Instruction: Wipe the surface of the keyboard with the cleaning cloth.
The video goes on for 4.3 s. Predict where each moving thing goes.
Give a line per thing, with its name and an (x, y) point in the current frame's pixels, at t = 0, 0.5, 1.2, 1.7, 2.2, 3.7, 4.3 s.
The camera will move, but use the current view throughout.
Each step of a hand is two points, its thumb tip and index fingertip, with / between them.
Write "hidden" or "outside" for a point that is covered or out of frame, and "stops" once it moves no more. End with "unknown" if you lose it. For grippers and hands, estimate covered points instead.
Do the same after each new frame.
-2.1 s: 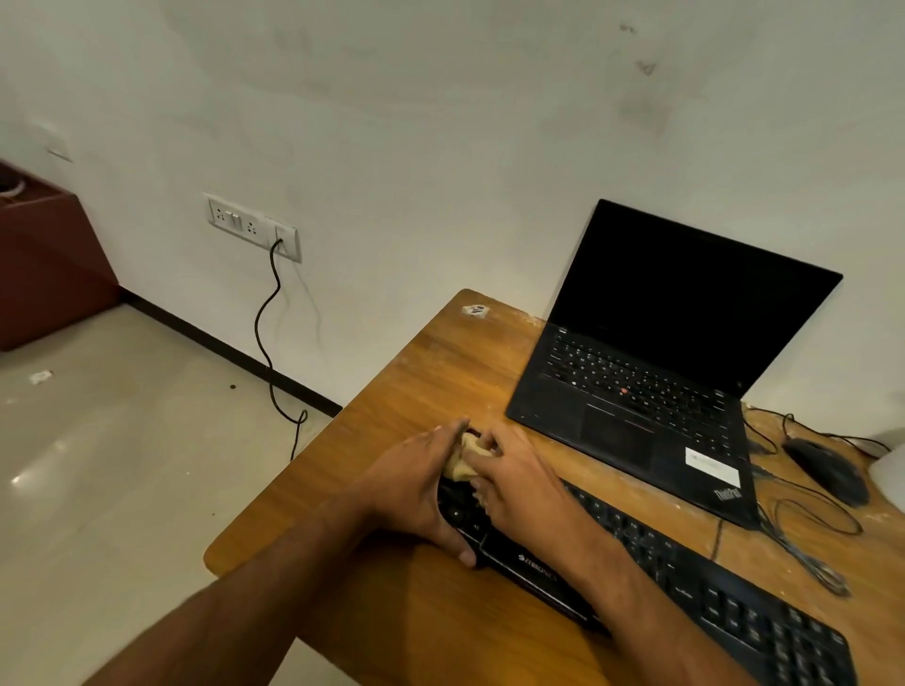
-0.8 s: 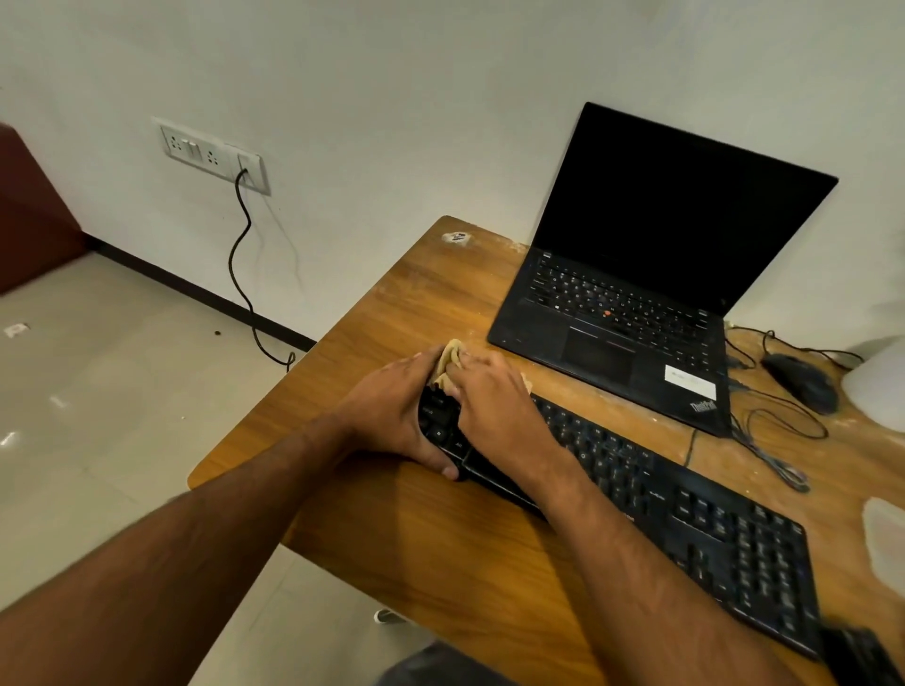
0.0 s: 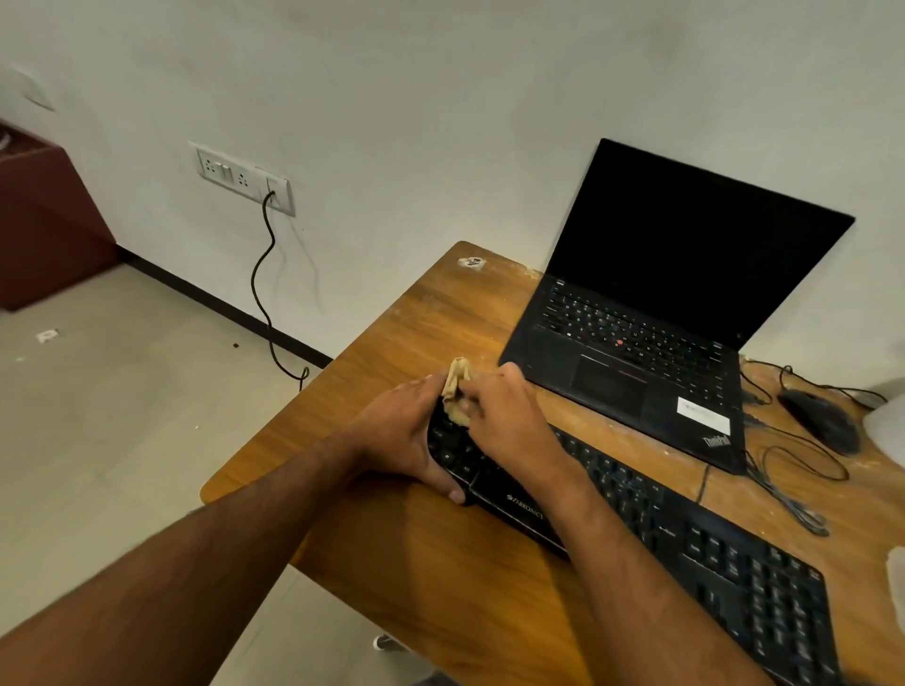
pale yellow cleaning cloth: (458, 390) (459, 388) (459, 381) (453, 388) (435, 419) (449, 446) (456, 465)
left hand: (464, 494)/(467, 377) (463, 492)/(468, 375) (463, 493)/(467, 369) (462, 491)/(465, 366) (461, 494)/(462, 363) (472, 491)/(487, 372) (473, 481)/(483, 374)
right hand: (465, 400)/(452, 398) (469, 391)/(461, 399) (471, 402)/(453, 407) (471, 405)/(454, 408) (449, 434)/(436, 432) (463, 457)/(451, 450) (476, 482)/(457, 476)

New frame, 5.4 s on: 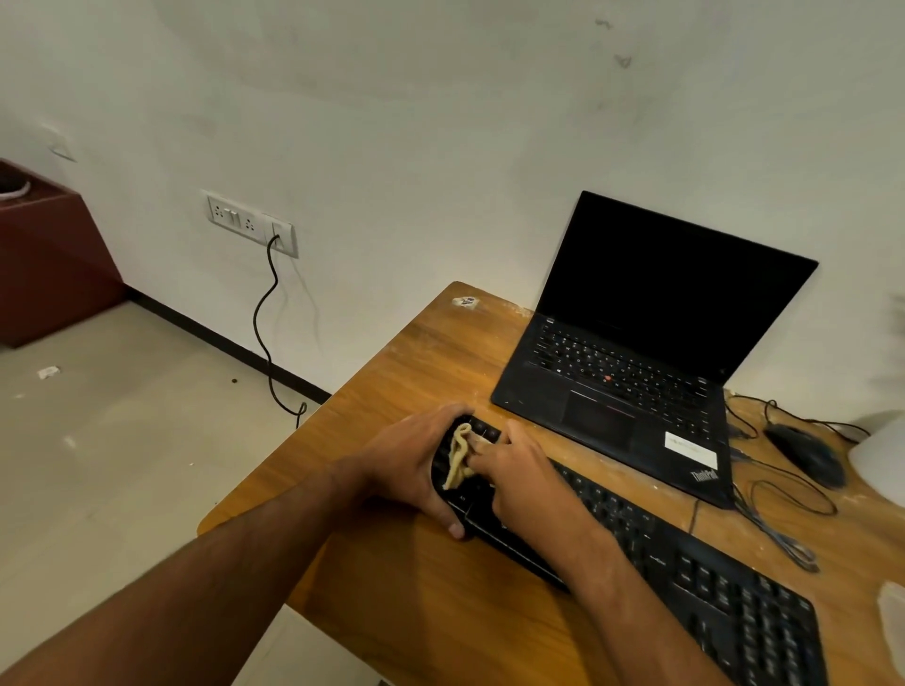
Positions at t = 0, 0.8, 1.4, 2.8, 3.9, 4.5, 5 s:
pale yellow cleaning cloth: (462, 453) (480, 441) (470, 424) (491, 468) (461, 493) (485, 502) (518, 497)
left hand: (463, 526)/(480, 410) (465, 523)/(480, 411) (467, 523)/(485, 407) (464, 524)/(481, 407) (466, 522)/(480, 411) (464, 523)/(480, 409) (472, 536)/(500, 409)
right hand: (479, 481)/(460, 456) (505, 455)/(485, 453) (500, 445)/(476, 442) (506, 486)/(491, 473) (469, 507)/(448, 499) (512, 502)/(472, 490) (544, 502)/(504, 484)

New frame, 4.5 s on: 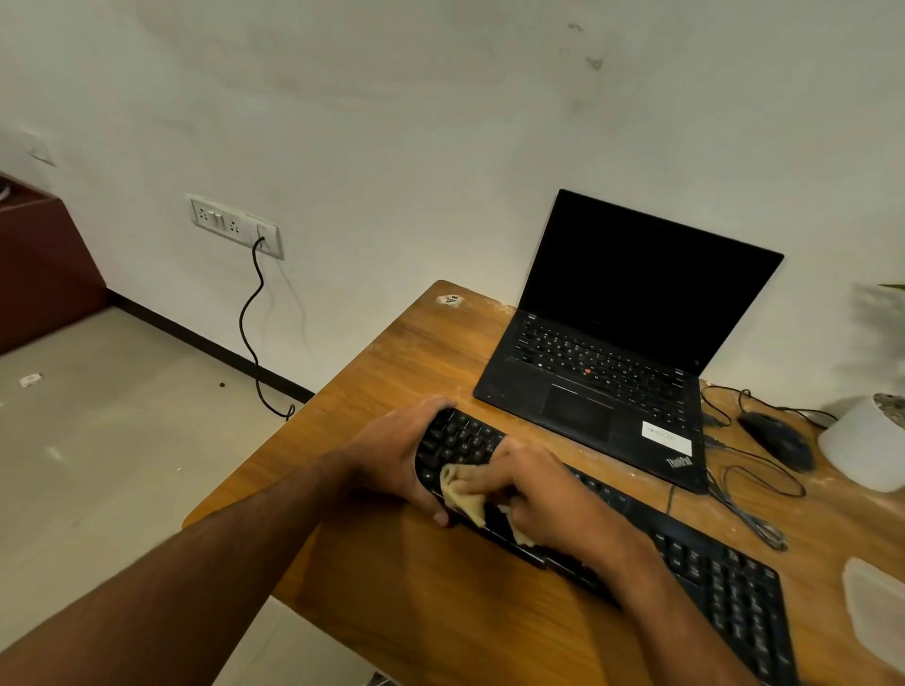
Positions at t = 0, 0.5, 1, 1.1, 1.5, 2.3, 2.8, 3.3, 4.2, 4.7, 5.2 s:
pale yellow cleaning cloth: (465, 491) (498, 486) (483, 441) (503, 451) (473, 441) (476, 474) (466, 476) (464, 489) (459, 498) (476, 483) (507, 486)
left hand: (447, 514)/(462, 403) (455, 525)/(481, 403) (466, 525)/(491, 411) (465, 525)/(489, 413) (467, 524)/(489, 412) (468, 525)/(488, 413) (468, 524)/(486, 415) (466, 522)/(485, 416) (463, 522)/(484, 415) (467, 524)/(488, 414) (477, 532)/(498, 421)
right hand: (491, 491)/(452, 479) (523, 490)/(484, 474) (502, 465)/(474, 443) (524, 471)/(493, 454) (497, 461)/(464, 442) (493, 501)/(468, 477) (471, 504)/(454, 476) (463, 512)/(449, 491) (468, 510)/(448, 491) (494, 494)/(468, 470) (525, 495)/(493, 470)

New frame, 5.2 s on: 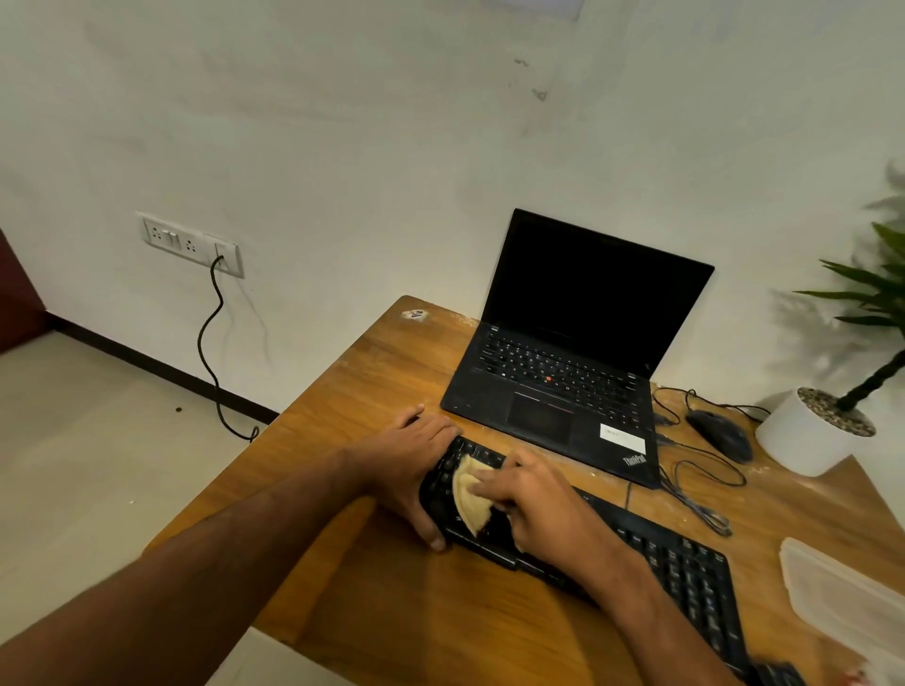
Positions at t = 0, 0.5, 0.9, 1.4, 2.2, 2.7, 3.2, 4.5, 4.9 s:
pale yellow cleaning cloth: (474, 492) (491, 502) (461, 481) (460, 467) (491, 464) (463, 465) (467, 443) (467, 452) (466, 508)
right hand: (491, 499)/(460, 478) (509, 515)/(480, 491) (470, 506)/(449, 475) (472, 485)/(451, 455) (511, 480)/(483, 464) (478, 486)/(461, 463) (482, 463)/(476, 451) (484, 467)/(461, 456) (485, 506)/(456, 488)

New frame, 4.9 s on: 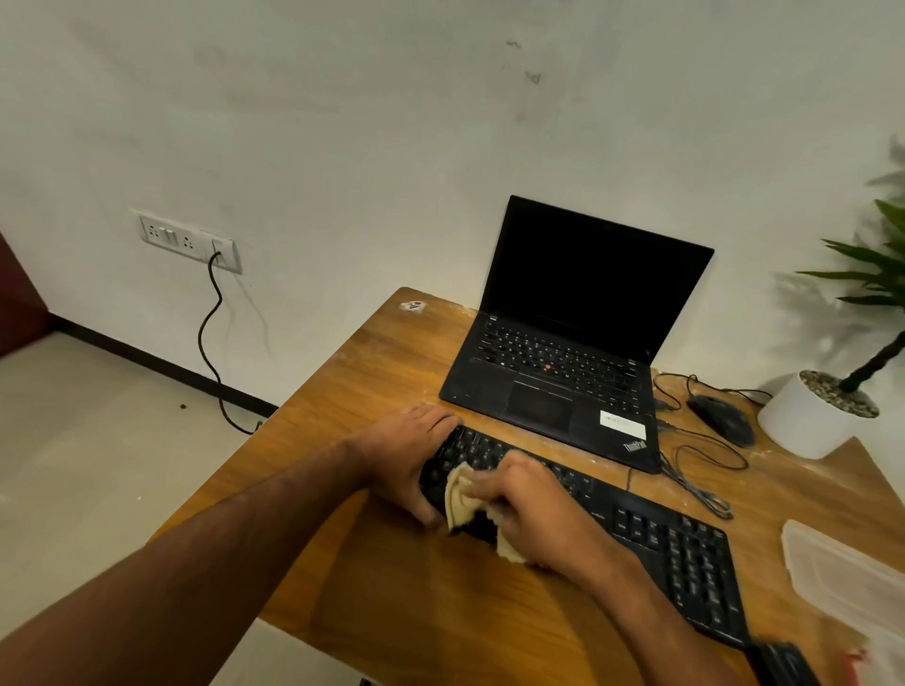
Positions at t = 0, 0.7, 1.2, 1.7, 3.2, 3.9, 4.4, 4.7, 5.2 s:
pale yellow cleaning cloth: (465, 496) (452, 494) (497, 498) (490, 437) (497, 439) (488, 448) (480, 450) (481, 484) (479, 490)
left hand: (448, 522)/(466, 423) (449, 524)/(466, 424) (454, 533)/(473, 426) (470, 533)/(487, 428) (470, 537)/(487, 436) (471, 537)/(488, 438) (471, 536)/(490, 440) (469, 537)/(485, 438) (468, 537)/(485, 435)
right hand: (484, 493)/(455, 477) (457, 505)/(447, 494) (493, 516)/(483, 483) (496, 460)/(481, 440) (515, 446)/(500, 442) (497, 457)/(489, 451) (494, 469)/(475, 453) (492, 498)/(470, 477) (489, 520)/(474, 482)

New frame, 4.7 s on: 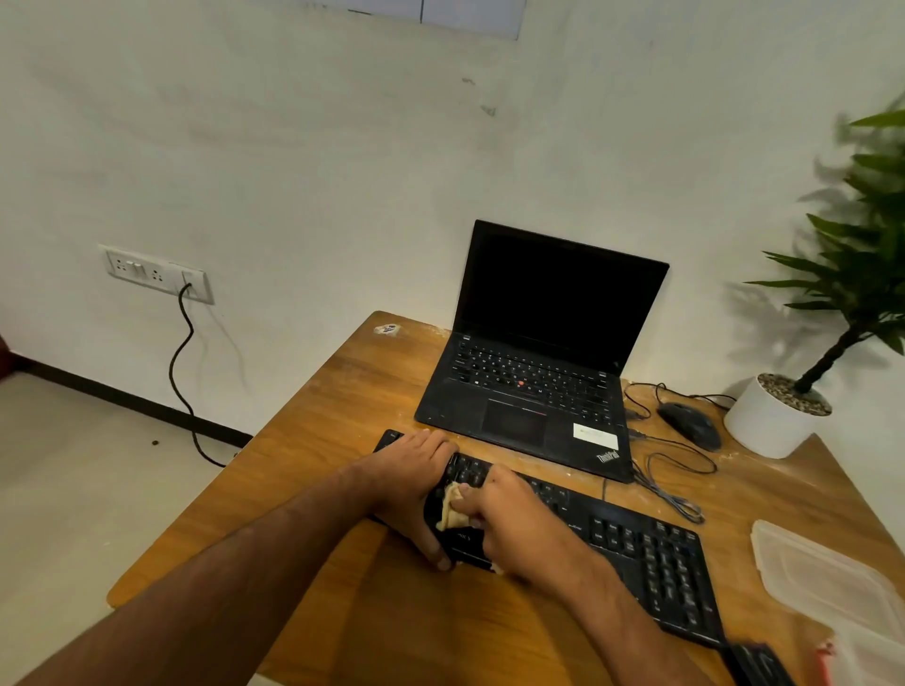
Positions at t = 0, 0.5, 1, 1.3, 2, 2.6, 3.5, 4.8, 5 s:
pale yellow cleaning cloth: (457, 505) (455, 511) (461, 512) (450, 510) (443, 533) (455, 539) (491, 524) (502, 481) (475, 468)
left hand: (447, 560)/(460, 458) (446, 560)/(461, 455) (446, 559)/(458, 453) (446, 560)/(457, 454) (440, 551)/(456, 443) (443, 556)/(459, 447) (466, 570)/(474, 454) stops
right hand: (467, 519)/(445, 498) (465, 541)/(450, 503) (470, 539)/(450, 505) (463, 511)/(441, 496) (459, 541)/(430, 532) (465, 556)/(441, 541) (493, 532)/(484, 527) (510, 477)/(501, 480) (479, 463)/(472, 476)

